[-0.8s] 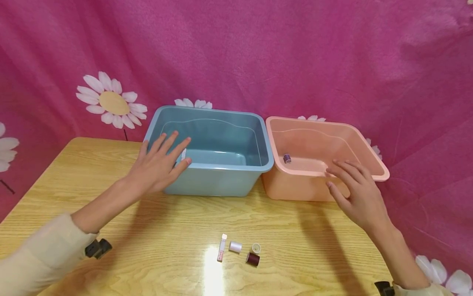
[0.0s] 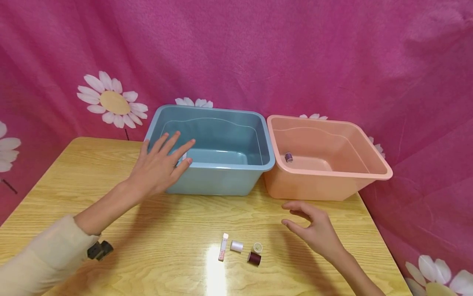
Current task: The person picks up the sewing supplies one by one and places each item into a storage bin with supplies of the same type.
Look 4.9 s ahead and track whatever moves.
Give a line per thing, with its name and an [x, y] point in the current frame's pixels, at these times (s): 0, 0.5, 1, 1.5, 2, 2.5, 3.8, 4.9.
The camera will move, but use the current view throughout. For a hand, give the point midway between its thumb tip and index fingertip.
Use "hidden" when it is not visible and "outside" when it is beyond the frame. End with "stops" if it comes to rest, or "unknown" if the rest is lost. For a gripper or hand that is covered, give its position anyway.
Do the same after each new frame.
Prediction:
yellow thread spool: [257, 247] [257, 247] [257, 247] [257, 247] [257, 246] [257, 244] [258, 239] [282, 203]
right hand: [283, 212] [269, 231] [262, 235] [257, 239] [256, 240] [255, 239] [258, 233] [283, 199]

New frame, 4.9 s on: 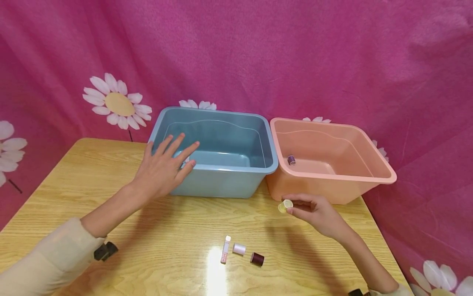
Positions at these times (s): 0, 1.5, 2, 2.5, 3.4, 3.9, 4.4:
yellow thread spool: [285, 206] [316, 151] [317, 149] [316, 148] [309, 152] stops
right hand: [286, 202] [316, 148] [316, 148] [316, 147] [310, 150] stops

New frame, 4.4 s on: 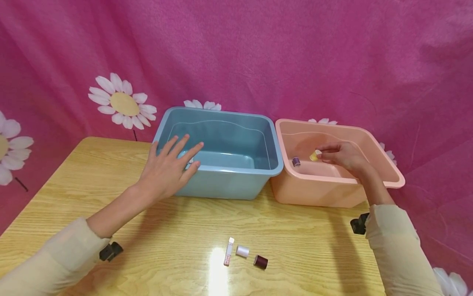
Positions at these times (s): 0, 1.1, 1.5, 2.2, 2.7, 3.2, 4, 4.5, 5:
yellow thread spool: [316, 155] [310, 169] [308, 173] stops
right hand: [317, 153] [316, 153] [317, 152] [324, 148] [326, 148] [324, 154] [316, 176] [303, 195] [292, 209]

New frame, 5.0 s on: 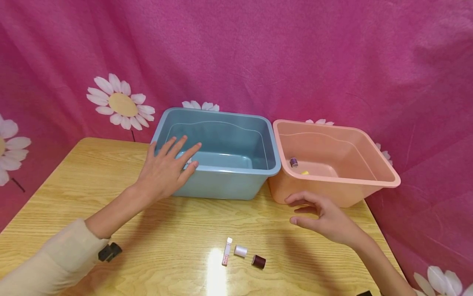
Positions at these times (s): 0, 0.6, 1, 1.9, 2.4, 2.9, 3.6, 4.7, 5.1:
right hand: [289, 208] [276, 222] [270, 229] [265, 242] [263, 247] [260, 252] [259, 256] stops

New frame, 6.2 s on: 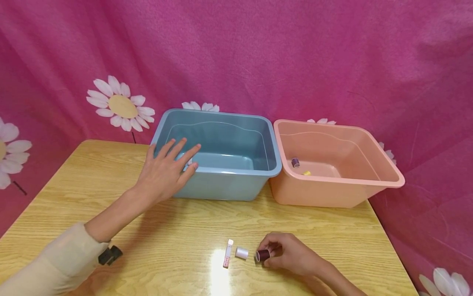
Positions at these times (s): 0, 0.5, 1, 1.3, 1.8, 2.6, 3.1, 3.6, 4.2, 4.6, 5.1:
dark maroon thread spool: [262, 256] [268, 243] [282, 223] [294, 206] [318, 175] [329, 160] [331, 158] [329, 156] [327, 153] stops
right hand: [263, 253] [269, 241] [282, 222] [294, 205] [316, 177] [326, 163] [328, 161] [326, 158] [325, 155] stops

